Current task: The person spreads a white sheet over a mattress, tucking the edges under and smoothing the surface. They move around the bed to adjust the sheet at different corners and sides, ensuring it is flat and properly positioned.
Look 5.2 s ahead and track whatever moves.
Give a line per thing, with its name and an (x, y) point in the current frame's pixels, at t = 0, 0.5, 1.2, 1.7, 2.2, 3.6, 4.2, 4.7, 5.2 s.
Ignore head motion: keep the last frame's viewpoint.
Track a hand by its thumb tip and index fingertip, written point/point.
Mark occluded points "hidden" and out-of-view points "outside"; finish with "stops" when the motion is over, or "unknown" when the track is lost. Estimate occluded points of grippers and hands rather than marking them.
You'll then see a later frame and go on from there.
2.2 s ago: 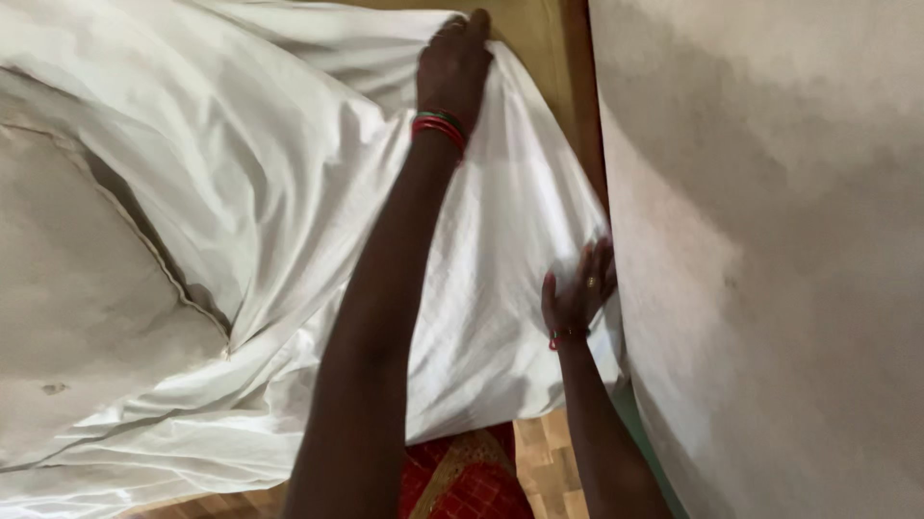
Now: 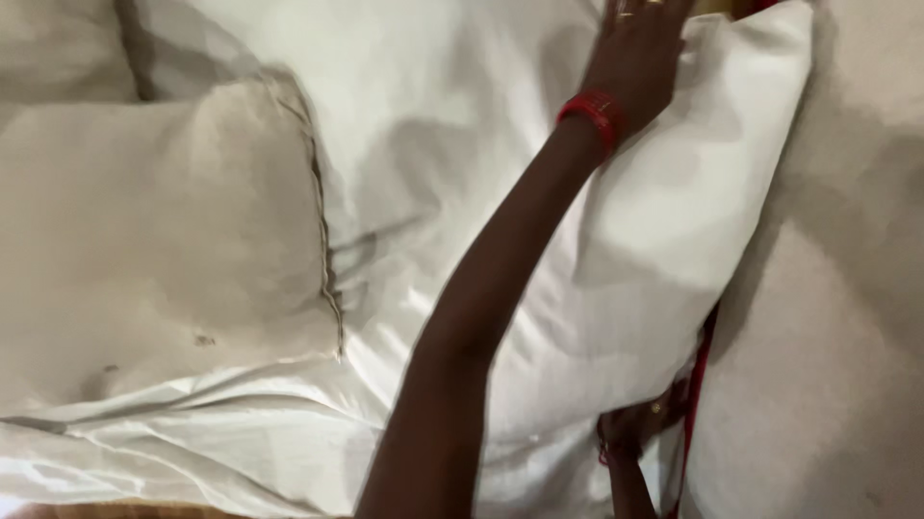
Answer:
white bed sheet: (448, 202) (465, 248) (464, 288) (455, 308) (446, 348) (385, 387) (382, 419) (353, 471) (371, 469)
right hand: (618, 388)/(659, 369) (623, 390)/(668, 374) (619, 391)/(669, 378) (616, 392)/(668, 379) (620, 391)/(660, 372) (568, 489)/(550, 470) outside outside outside

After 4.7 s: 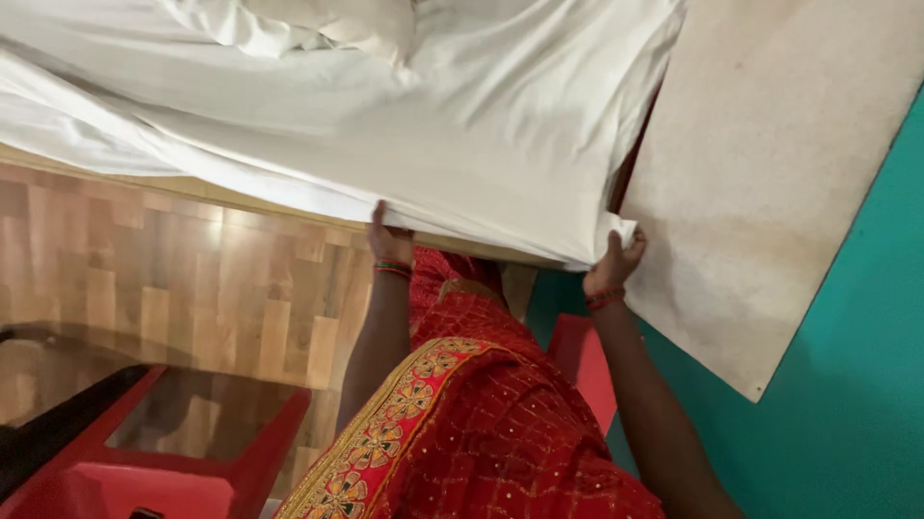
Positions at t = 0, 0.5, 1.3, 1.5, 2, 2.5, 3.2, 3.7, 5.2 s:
white bed sheet: (404, 130) (415, 138) (381, 122) (379, 129) (371, 101) (332, 137) (304, 152) (255, 152) (18, 43)
left hand: (379, 198)/(388, 196) (344, 252)/(358, 250) (370, 256)/(372, 271) (368, 249)/(373, 261) (308, 225)/(323, 231) (236, 214)/(252, 208) (256, 232)/(265, 237) (186, 224)/(197, 221) outside/(22, 183)
right hand: (614, 227)/(635, 217) (584, 274)/(588, 271) (413, 274)/(407, 252) (361, 282)/(351, 245) (366, 258)/(337, 247) (365, 223)/(345, 227) (248, 244)/(246, 264) (239, 242)/(233, 252) (104, 180)/(108, 210)

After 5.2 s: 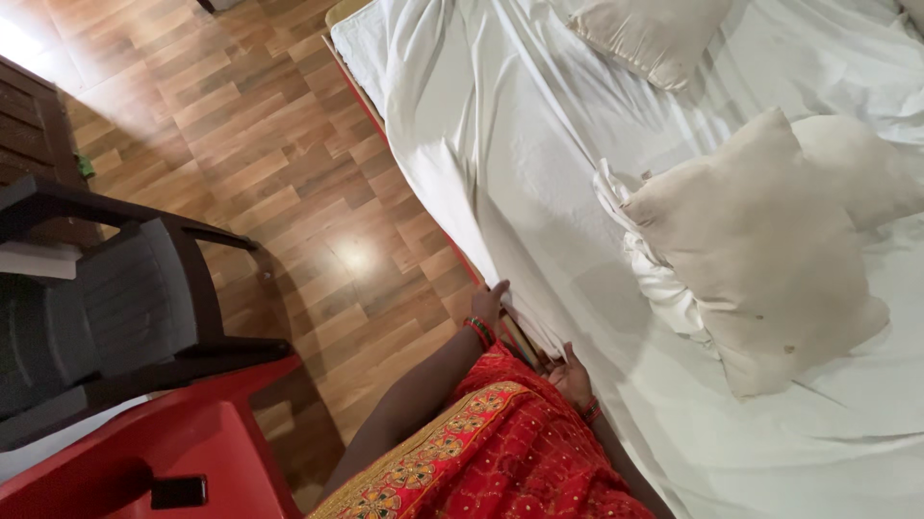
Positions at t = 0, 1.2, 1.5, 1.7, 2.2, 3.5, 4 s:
white bed sheet: (621, 259) (565, 177) (568, 150) (572, 136) (559, 120) (506, 14) outside
left hand: (508, 278)/(505, 283) (485, 244)/(482, 253) (467, 211)/(466, 213) (482, 199)/(484, 200) (458, 219)/(460, 228) (419, 121)/(425, 128) (401, 78)/(402, 95)
right hand: (569, 336)/(548, 348) (519, 267)/(492, 265) (519, 266)/(492, 263) (533, 261)/(510, 257) (494, 231)/(473, 229) (449, 120)/(439, 121) (428, 122)/(399, 130)

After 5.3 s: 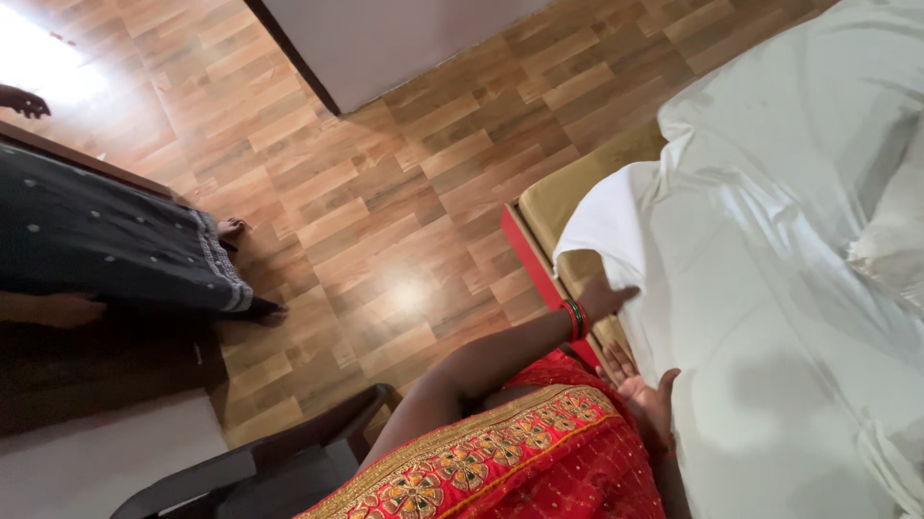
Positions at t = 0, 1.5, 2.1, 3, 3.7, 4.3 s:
white bed sheet: (765, 274) (771, 195) (790, 258) (803, 157) (796, 138) (784, 129)
left hand: (636, 291)/(621, 302) (612, 258)/(589, 261) (588, 235)/(585, 249) (641, 137)/(636, 143) (636, 133)/(629, 120) (603, 113)/(601, 101)
right hand: (682, 370)/(614, 346) (627, 263)/(605, 252) (614, 234)/(608, 223) (578, 209)/(588, 204) (535, 213)/(546, 213) (510, 183)/(504, 194)

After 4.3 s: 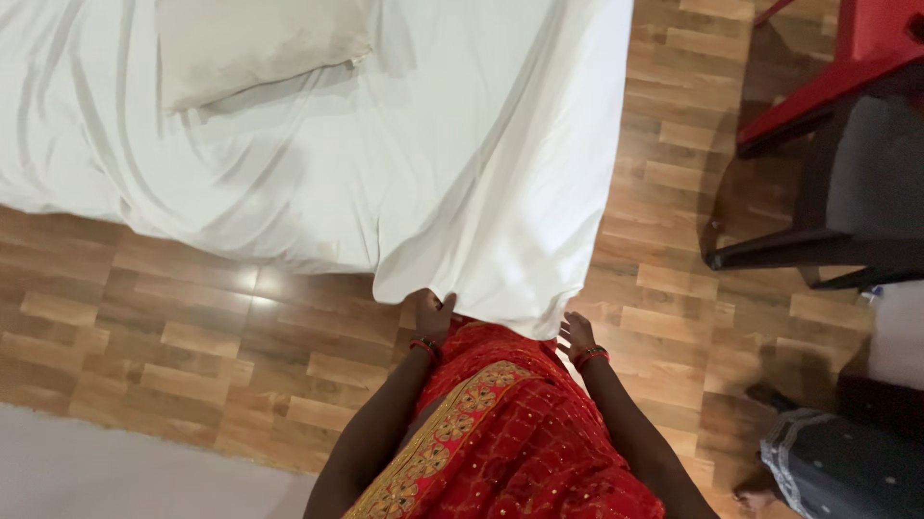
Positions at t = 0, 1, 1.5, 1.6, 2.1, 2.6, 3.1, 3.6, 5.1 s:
white bed sheet: (361, 151) (389, 154) (402, 143) (399, 143) (374, 135) (347, 108) (321, 95) (269, 113) (271, 137)
left hand: (455, 292)/(443, 304) (450, 272)/(460, 286) (346, 224)/(354, 216) (337, 234)/(337, 219) (339, 267)/(338, 269) (370, 254)/(369, 252) (398, 248)/(402, 249) (413, 253)/(415, 250) (235, 247)/(242, 248)
right hand: (565, 306)/(568, 304) (508, 291)/(491, 292) (498, 292)/(481, 297) (500, 293)/(483, 297) (489, 296)/(477, 306) (524, 277)/(515, 288) (413, 282)/(411, 290) (404, 270)/(406, 272) (349, 284)/(353, 290)

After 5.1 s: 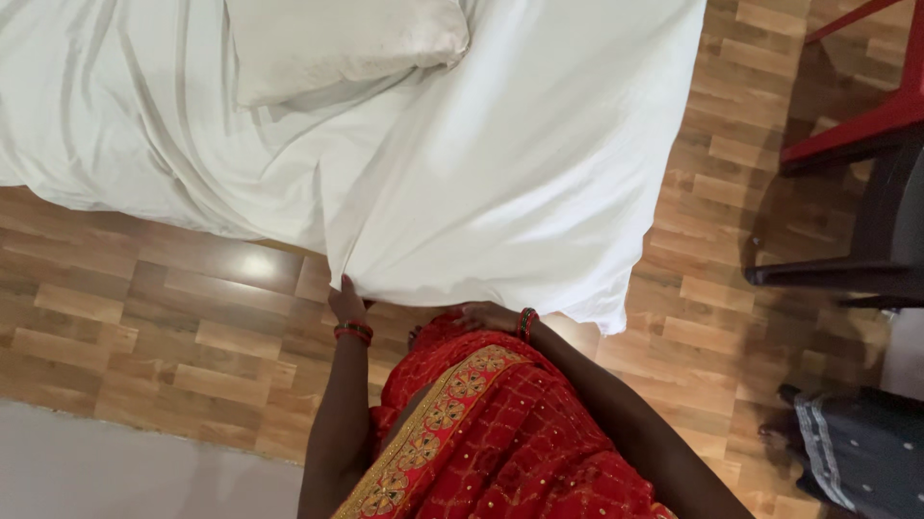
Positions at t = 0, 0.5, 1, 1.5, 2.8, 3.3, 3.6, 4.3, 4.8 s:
white bed sheet: (383, 151) (352, 158) (360, 176) (351, 158) (340, 120) (291, 121) (261, 125) (237, 124) (211, 114)
left hand: (342, 266)/(341, 265) (383, 260)/(399, 272) (376, 281)/(381, 287) (355, 271)/(362, 269) (321, 251)/(328, 261) (287, 230)/(301, 240) (235, 207)/(246, 214) (228, 252)/(224, 260) (233, 238)/(249, 250)
right hand: (461, 309)/(454, 312) (419, 298)/(409, 307) (419, 295)/(412, 306) (404, 303)/(398, 324) (359, 280)/(361, 295) (337, 246)/(329, 265) (339, 235)/(330, 258) (317, 255)/(307, 278) (264, 230)/(256, 250)

